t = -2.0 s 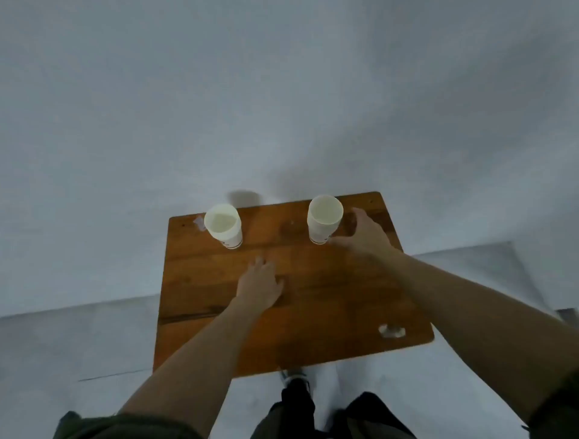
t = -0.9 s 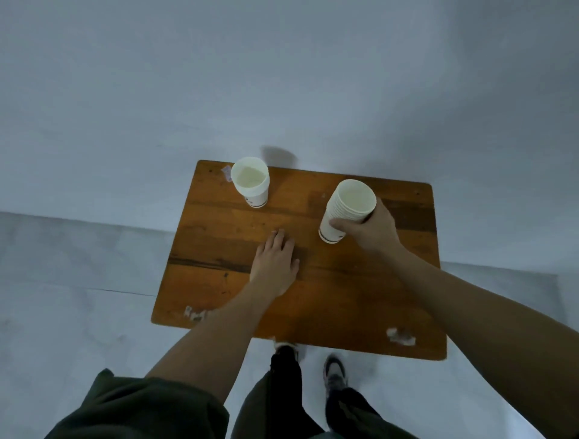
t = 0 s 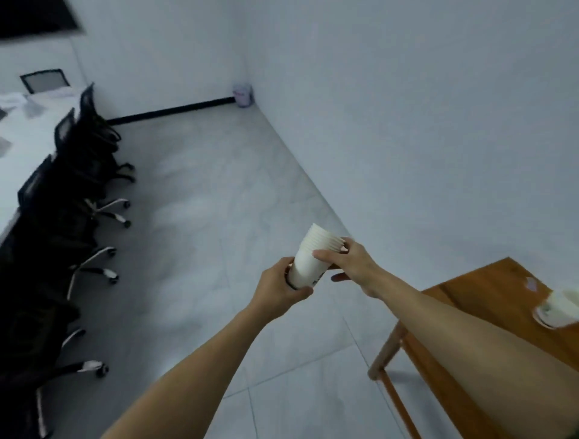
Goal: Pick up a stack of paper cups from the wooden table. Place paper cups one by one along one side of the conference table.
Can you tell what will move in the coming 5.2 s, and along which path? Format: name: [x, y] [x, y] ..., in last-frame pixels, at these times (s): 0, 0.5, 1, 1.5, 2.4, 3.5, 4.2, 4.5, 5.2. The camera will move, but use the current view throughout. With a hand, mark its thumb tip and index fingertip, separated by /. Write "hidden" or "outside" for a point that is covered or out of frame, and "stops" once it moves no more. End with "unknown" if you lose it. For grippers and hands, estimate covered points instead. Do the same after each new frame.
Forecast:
stack of white paper cups: [313, 256] [110, 260] outside outside outside outside outside outside outside
left hand: [312, 291]/[300, 263] [116, 294]/[98, 274] outside outside outside outside outside outside outside
right hand: [314, 253]/[325, 243] [108, 239]/[120, 238] outside outside outside outside outside outside outside

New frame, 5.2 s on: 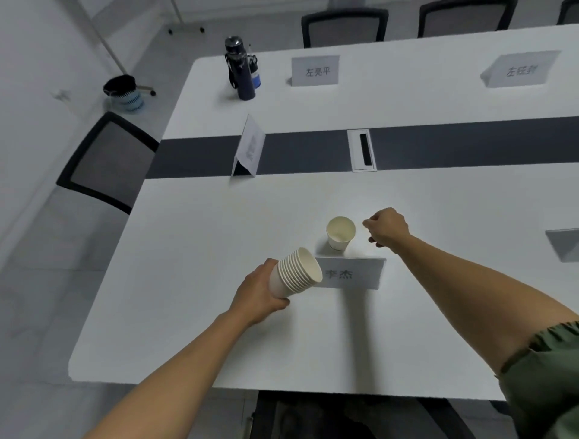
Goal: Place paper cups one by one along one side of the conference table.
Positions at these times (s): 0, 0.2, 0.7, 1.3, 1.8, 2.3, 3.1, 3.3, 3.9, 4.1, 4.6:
stack of white paper cups: [295, 273] [312, 275] [496, 360] outside outside outside outside outside outside outside outside
left hand: [288, 302]/[284, 271] [300, 304]/[299, 268] [453, 387]/[477, 341] outside outside outside outside outside outside outside outside
right hand: [368, 224]/[370, 232] [393, 236]/[393, 238] outside outside outside outside outside outside outside outside outside

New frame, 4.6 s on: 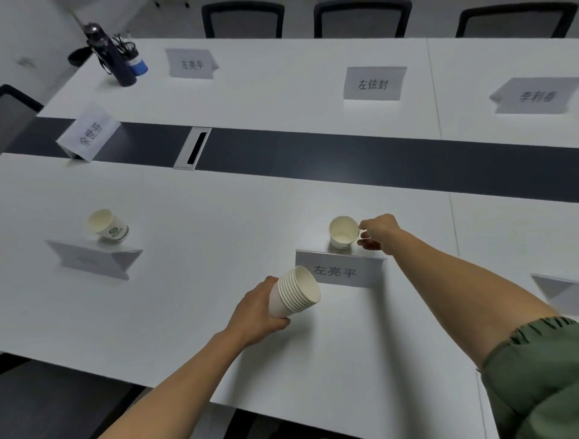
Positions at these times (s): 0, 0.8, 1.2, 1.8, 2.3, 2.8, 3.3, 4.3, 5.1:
stack of white paper cups: [294, 292] [433, 335] outside outside outside outside outside outside outside
left hand: [289, 321]/[284, 287] [396, 359]/[422, 320] outside outside outside outside outside outside outside
right hand: [362, 230]/[365, 232] [547, 364]/[548, 349] outside unknown

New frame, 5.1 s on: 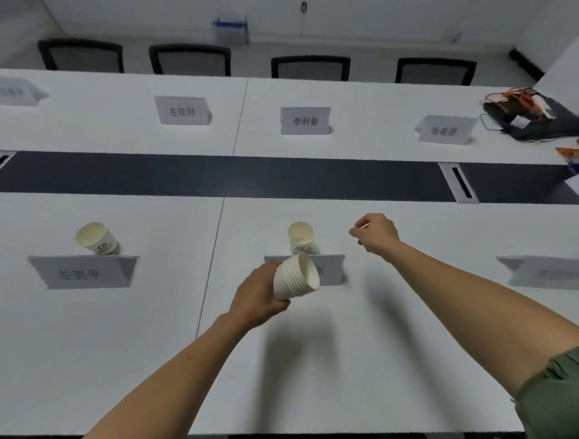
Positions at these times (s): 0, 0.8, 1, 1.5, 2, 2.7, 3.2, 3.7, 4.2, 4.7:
stack of white paper cups: [296, 277] outside outside outside outside outside outside outside [573, 295] outside
white paper cup: hidden hidden hidden hidden hidden hidden outside [570, 226] [547, 240] [546, 240]
left hand: [290, 303]/[288, 271] outside outside outside outside outside outside outside/[577, 288] outside/[559, 292] outside
right hand: [352, 229]/[356, 229] outside outside outside outside outside outside outside [573, 241]/[575, 244] outside

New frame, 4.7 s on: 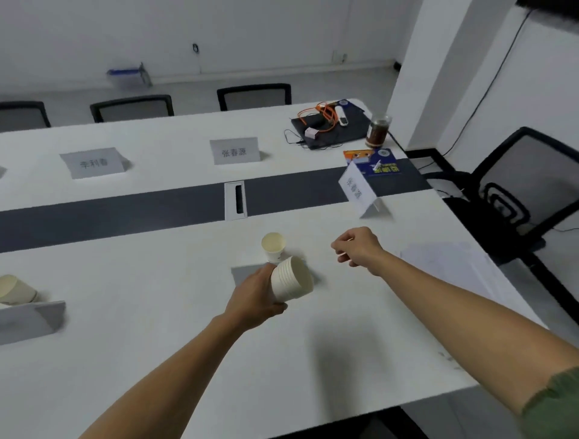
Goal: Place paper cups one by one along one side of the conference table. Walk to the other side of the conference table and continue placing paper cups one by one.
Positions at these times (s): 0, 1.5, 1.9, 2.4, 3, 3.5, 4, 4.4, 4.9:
stack of white paper cups: [291, 279] [544, 219] [493, 207] [467, 228] [419, 230] [393, 225] [398, 219] [469, 267] outside
white paper cup: hidden hidden [496, 198] [465, 195] [367, 168] [338, 187] [354, 180] [354, 180] hidden
left hand: [288, 308]/[282, 271] [539, 243]/[528, 215] [500, 226]/[484, 206] [488, 245]/[464, 233] [438, 241]/[418, 236] [412, 231]/[391, 231] [416, 225]/[395, 225] [487, 272]/[471, 276] outside
right hand: [335, 244]/[338, 246] [563, 209]/[563, 209] [503, 194]/[503, 193] [465, 181]/[468, 182] [372, 159]/[371, 159] [343, 178]/[341, 177] [348, 166]/[344, 167] [403, 215]/[394, 217] outside

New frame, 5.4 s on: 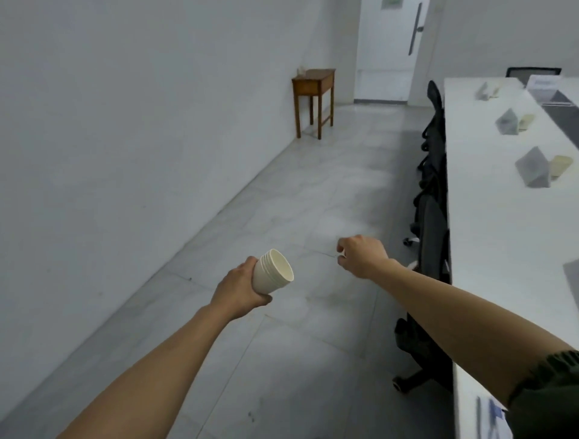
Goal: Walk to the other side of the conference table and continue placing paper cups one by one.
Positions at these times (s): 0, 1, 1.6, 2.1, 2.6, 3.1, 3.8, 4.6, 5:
stack of white paper cups: [271, 272] [304, 125] [337, 96] [348, 78] [362, 70] [372, 62] [396, 52] [432, 41] [462, 41]
left hand: [272, 299]/[261, 270] [300, 135]/[299, 123] [334, 104]/[333, 95] [345, 85]/[346, 78] [360, 76]/[360, 70] [370, 67]/[369, 62] [393, 55]/[394, 52] [429, 44]/[431, 41] [456, 44]/[461, 41]
right hand: [341, 254]/[340, 248] [343, 128]/[346, 129] [366, 97]/[368, 97] [371, 80]/[373, 81] [382, 72]/[384, 73] [388, 63]/[390, 64] [411, 53]/[412, 54] [446, 44]/[448, 45] [472, 45]/[474, 47]

